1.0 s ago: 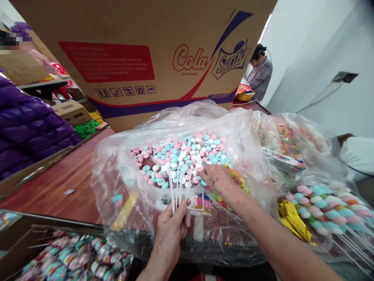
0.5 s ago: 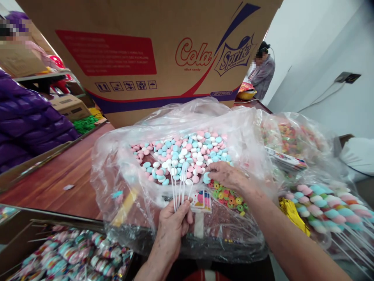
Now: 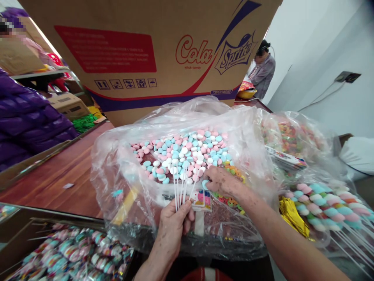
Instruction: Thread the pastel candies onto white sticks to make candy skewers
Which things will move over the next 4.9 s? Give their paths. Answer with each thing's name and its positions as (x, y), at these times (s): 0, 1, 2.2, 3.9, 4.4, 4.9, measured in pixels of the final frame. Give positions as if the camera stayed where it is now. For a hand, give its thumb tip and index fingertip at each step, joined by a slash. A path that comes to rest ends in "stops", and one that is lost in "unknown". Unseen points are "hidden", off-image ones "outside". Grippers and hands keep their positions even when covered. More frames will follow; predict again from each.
bunch of white sticks: (181, 190) (192, 193) (190, 193) (186, 193) (186, 193) (191, 193)
white skewer stick: (192, 188) (202, 188) (200, 190) (197, 189) (198, 189) (202, 188)
pastel blue candy: (206, 183) (212, 169) (206, 173) (198, 185) (199, 186) (202, 188)
left hand: (192, 199)/(192, 203) (196, 203)/(196, 213) (195, 204)/(196, 216) (192, 201)/(194, 201) (193, 201)/(195, 200) (196, 203)/(198, 201)
right hand: (210, 184)/(206, 184) (212, 172)/(211, 168) (211, 174)/(205, 170) (218, 171)/(217, 177) (218, 182)/(212, 180) (211, 174)/(209, 170)

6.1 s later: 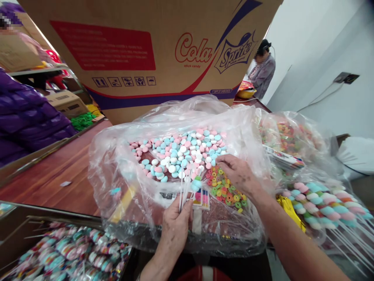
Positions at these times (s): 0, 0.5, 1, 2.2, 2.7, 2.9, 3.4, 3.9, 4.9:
bunch of white sticks: (184, 192) (175, 188) (175, 189) (175, 190) (176, 192) (179, 191) (188, 190) (188, 189) (185, 189)
white skewer stick: (196, 187) (188, 182) (188, 182) (188, 181) (189, 182) (192, 183) (197, 184) (197, 184) (195, 187)
pastel blue candy: (196, 186) (188, 181) (188, 181) (188, 180) (188, 182) (191, 183) (197, 185) stops
green candy ring: (198, 179) (189, 174) (190, 174) (189, 174) (190, 175) (193, 175) (199, 178) (199, 178) (196, 180)
pinkish white candy: hidden hidden hidden (199, 170) (200, 174) (202, 171) (205, 165) (204, 164) (199, 176)
left hand: (191, 201)/(193, 201) (187, 197)/(185, 194) (187, 196)/(186, 195) (188, 196)/(186, 196) (187, 196)/(186, 195) (189, 198)/(189, 198) (191, 200)/(194, 204) (192, 200)/(195, 203) (190, 200)/(192, 201)
right hand: (219, 165)/(213, 164) (204, 164)/(204, 168) (204, 163)/(205, 167) (203, 170)/(200, 172) (202, 174)/(199, 172) (203, 170)/(202, 170) (204, 166)/(203, 164) (204, 167)/(202, 163) (201, 180)/(193, 175)

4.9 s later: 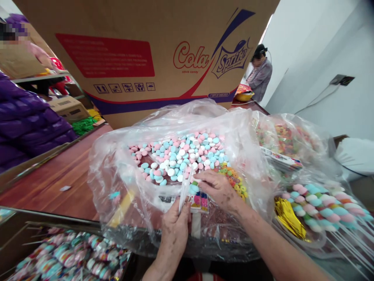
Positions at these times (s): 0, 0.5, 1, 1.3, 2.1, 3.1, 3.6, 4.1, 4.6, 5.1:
pastel blue candy: (193, 190) (191, 193) (190, 193) (191, 193) (190, 194) (191, 194) (197, 198) (196, 197) (192, 196) (189, 194)
green candy ring: (195, 183) (193, 187) (192, 187) (193, 187) (192, 187) (193, 188) (199, 191) (198, 190) (194, 191) (191, 187)
pinkish white candy: (198, 179) (195, 182) (194, 181) (195, 181) (194, 181) (195, 181) (203, 186) (201, 185) (196, 186) (193, 181)
yellow candy ring: hidden hidden hidden hidden hidden (210, 174) (208, 172) (204, 178) (199, 180) (195, 174)
left hand: (189, 203)/(192, 205) (189, 202)/(190, 212) (189, 203)/(189, 213) (189, 203)/(190, 213) (189, 204)/(190, 214) (189, 204)/(191, 213) (193, 206)/(195, 213) (192, 205)/(192, 218) (190, 204)/(190, 216) (188, 203)/(189, 213)
right hand: (200, 183)/(192, 178) (216, 168)/(210, 165) (226, 176)/(219, 176) (223, 172)/(218, 174) (216, 178)/(212, 179) (213, 182)/(209, 182) (208, 177)/(206, 170) (209, 179)/(204, 174) (205, 184)/(195, 180) (215, 164)/(210, 166)

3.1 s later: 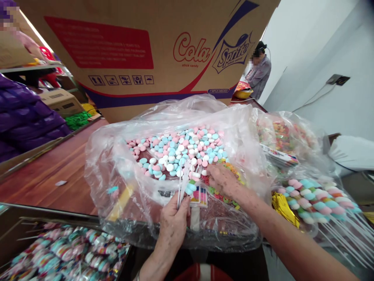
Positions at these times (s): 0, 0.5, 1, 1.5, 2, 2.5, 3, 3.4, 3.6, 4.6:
bunch of white sticks: (182, 187) (191, 187) (190, 188) (184, 185) (180, 187) (181, 187) (182, 186) (187, 186) stops
pinkish white candy: (195, 176) (202, 181) (201, 180) (196, 181) (192, 176) (193, 176) (194, 176) (198, 178) stops
yellow candy ring: (209, 169) (207, 167) (204, 173) (198, 175) (194, 169) (195, 169) (196, 170) (200, 172) stops
pastel blue candy: hidden hidden hidden hidden hidden hidden (204, 159) (205, 162) (204, 163) (201, 167)
right hand: (212, 178)/(208, 177) (207, 172)/(205, 166) (208, 174)/(203, 169) (204, 179)/(195, 175) (214, 160)/(209, 162) (208, 163)/(203, 163) (206, 167)/(203, 165) (206, 162)/(205, 158) (204, 165)/(204, 160) (206, 168)/(200, 163)

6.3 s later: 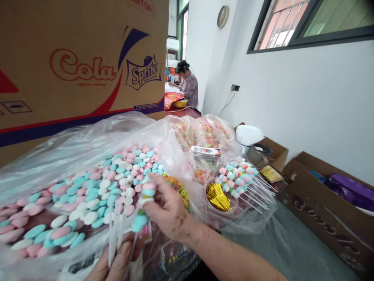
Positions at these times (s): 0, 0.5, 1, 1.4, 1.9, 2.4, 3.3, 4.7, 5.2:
bunch of white sticks: hidden (100, 237) (103, 243) (100, 248) (101, 246) (103, 244) (102, 247) (103, 247) (104, 244)
right hand: (145, 207)/(149, 175) (242, 165)/(237, 159) (161, 199)/(156, 205) (138, 196)/(130, 190) (149, 205)/(147, 208) (143, 211)/(141, 217) (151, 195)/(150, 199) (146, 198)/(144, 201) (147, 188)/(144, 188)

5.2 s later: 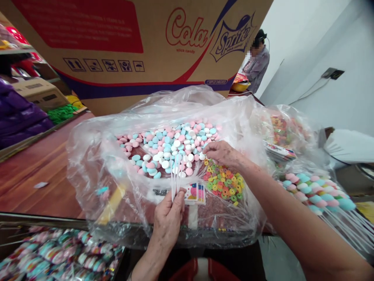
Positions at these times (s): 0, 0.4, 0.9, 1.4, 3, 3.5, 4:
right hand: (208, 156)/(204, 156) (219, 154)/(215, 156) (212, 161)/(211, 166) (215, 157)/(213, 162) (220, 165)/(219, 170) (211, 165)/(206, 168) (208, 167)/(207, 170)

